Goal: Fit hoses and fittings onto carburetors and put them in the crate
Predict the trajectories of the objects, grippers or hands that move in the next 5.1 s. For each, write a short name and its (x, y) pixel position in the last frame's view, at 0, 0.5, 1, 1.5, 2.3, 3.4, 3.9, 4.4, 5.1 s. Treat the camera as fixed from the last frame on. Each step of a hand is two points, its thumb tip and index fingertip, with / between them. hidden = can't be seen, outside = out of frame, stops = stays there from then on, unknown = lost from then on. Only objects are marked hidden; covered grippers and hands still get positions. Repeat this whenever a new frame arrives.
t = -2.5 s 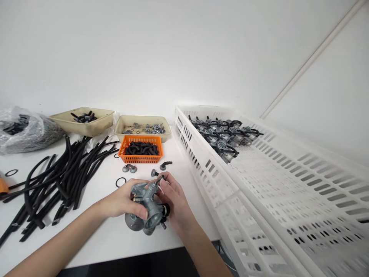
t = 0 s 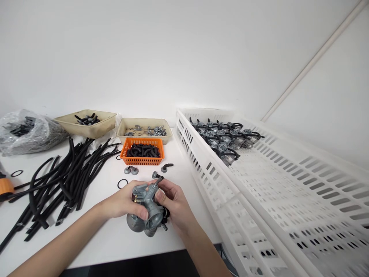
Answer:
left hand: (149, 219)/(161, 198) (148, 219)/(160, 198) (147, 218)/(159, 198) (149, 218)/(162, 199) (149, 219)/(163, 200) (151, 212)/(158, 200) (152, 206)/(159, 198) (154, 200)/(156, 198) (151, 203)/(161, 195)
right hand: (154, 189)/(148, 185) (155, 188)/(147, 184) (154, 188)/(147, 185) (152, 190)/(150, 186) (152, 191)/(151, 186) (154, 186)/(149, 182) (158, 179)/(150, 177) (158, 178)/(149, 179) (158, 176)/(151, 176)

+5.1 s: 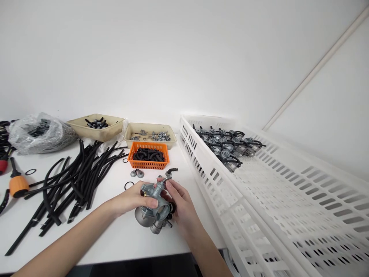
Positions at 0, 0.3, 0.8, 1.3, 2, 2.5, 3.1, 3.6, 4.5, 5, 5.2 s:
short curved black rubber sleeve: hidden hidden hidden (156, 146) (171, 174) (172, 178) (168, 179) (167, 178) (162, 178) stops
left hand: (160, 205)/(167, 198) (153, 216)/(167, 192) (151, 217)/(168, 190) (150, 217)/(166, 191) (153, 213)/(166, 192) (154, 213)/(167, 191) (154, 213)/(160, 200) (155, 211)/(158, 201) (154, 216)/(155, 202) (153, 217)/(155, 204) (153, 217)/(159, 203)
right hand: (166, 180)/(158, 180) (171, 167)/(164, 169) (156, 156)/(151, 154) (159, 144)/(157, 143) (176, 167)/(170, 171) (170, 175)/(169, 175) (162, 176)/(161, 181) (159, 171)/(163, 183) (158, 177)/(169, 180) (160, 178)/(167, 185) (159, 176)/(167, 187)

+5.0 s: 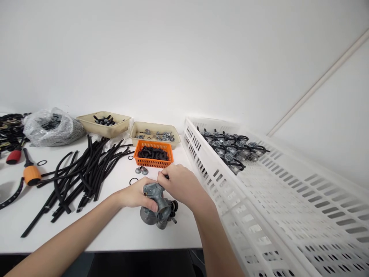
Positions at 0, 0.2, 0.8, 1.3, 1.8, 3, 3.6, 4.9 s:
gray metal carburetor: (157, 207) (157, 207) (160, 205) (149, 193) (144, 182) (167, 187) (161, 201) (165, 205)
short curved black rubber sleeve: (165, 177) (166, 178) (170, 177) (160, 160) (149, 154) (158, 155) (151, 170) (150, 167)
left hand: (159, 212)/(160, 201) (158, 212)/(163, 200) (158, 206)/(167, 196) (149, 162)/(165, 172) (137, 156)/(149, 165) (147, 165)/(157, 168) (152, 167)/(148, 177) (155, 170)/(158, 164)
right hand: (165, 176)/(173, 183) (165, 175)/(172, 185) (182, 176)/(176, 174) (179, 192)/(173, 181) (172, 199)/(170, 181) (171, 195)/(169, 177) (172, 203)/(156, 198) (180, 199)/(160, 214)

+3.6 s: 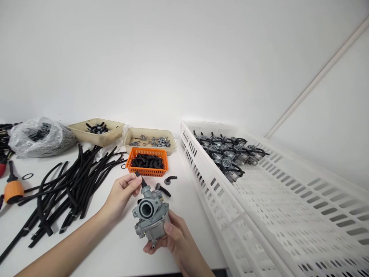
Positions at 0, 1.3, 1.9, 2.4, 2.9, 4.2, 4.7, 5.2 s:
gray metal carburetor: (152, 216) (155, 220) (156, 219) (154, 221) (156, 224) (147, 188) (145, 181) (134, 199)
short curved black rubber sleeve: (141, 180) (140, 177) (141, 178) (141, 181) (150, 182) (147, 166) (144, 163) (145, 164)
long black rubber hose: hidden hidden hidden hidden hidden hidden (80, 152) (74, 131)
left hand: (142, 177)/(139, 188) (144, 181)/(150, 173) (146, 181)/(150, 174) (140, 180)/(153, 178) (140, 197)/(169, 199) (141, 174)/(146, 185) (134, 167)/(150, 170) (136, 173)/(140, 176)
right hand: (162, 219)/(147, 212) (172, 212)/(151, 230) (174, 211)/(150, 232) (170, 222)/(149, 222) (173, 232)/(150, 222) (70, 174)/(70, 175) (79, 169)/(80, 160) (108, 146)/(105, 143)

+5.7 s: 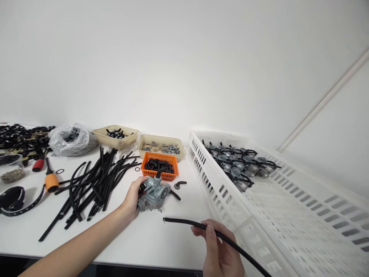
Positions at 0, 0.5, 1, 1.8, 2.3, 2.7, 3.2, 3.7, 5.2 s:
gray metal carburetor: (153, 194) (152, 194) (153, 196) (153, 197) (154, 196) (155, 195) (157, 200) (158, 202) (154, 198)
short curved black rubber sleeve: (159, 170) (156, 169) (157, 170) (157, 172) (158, 170) (158, 169) (164, 175) (168, 182) (157, 172)
long black rubber hose: (219, 234) (211, 238) (194, 243) (183, 248) (184, 247) (183, 247) (183, 248) (183, 248) (179, 248)
right hand: (208, 225)/(206, 223) (213, 238)/(209, 238) (175, 216)/(174, 227) (171, 215)/(168, 239) (170, 214)/(168, 238) (170, 217)/(168, 238) (171, 216)/(170, 238) (170, 217)/(169, 238) (168, 218)/(166, 235)

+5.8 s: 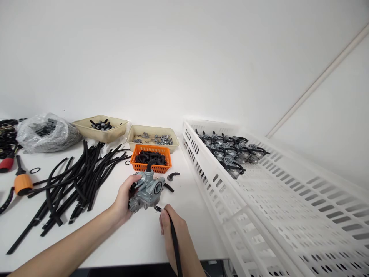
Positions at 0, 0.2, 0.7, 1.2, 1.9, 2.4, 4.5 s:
gray metal carburetor: (146, 192) (147, 193) (147, 191) (147, 193) (147, 198) (150, 202) (153, 213)
short curved black rubber sleeve: (150, 165) (152, 165) (149, 161) (151, 162) (153, 167) (159, 173) (165, 179)
long black rubber hose: (174, 239) (169, 243) (179, 242) (206, 236) (164, 200) (166, 204) (145, 193)
left hand: (141, 175)/(149, 178) (142, 176)/(150, 178) (141, 173)/(145, 178) (145, 174)/(153, 177) (145, 175)/(153, 182) (147, 172)/(158, 180) unknown
right hand: (162, 208)/(162, 226) (159, 213)/(158, 229) (163, 211)/(163, 225) (176, 222)/(170, 217) (163, 198)/(167, 187) (167, 205)/(165, 189) (161, 221)/(161, 188)

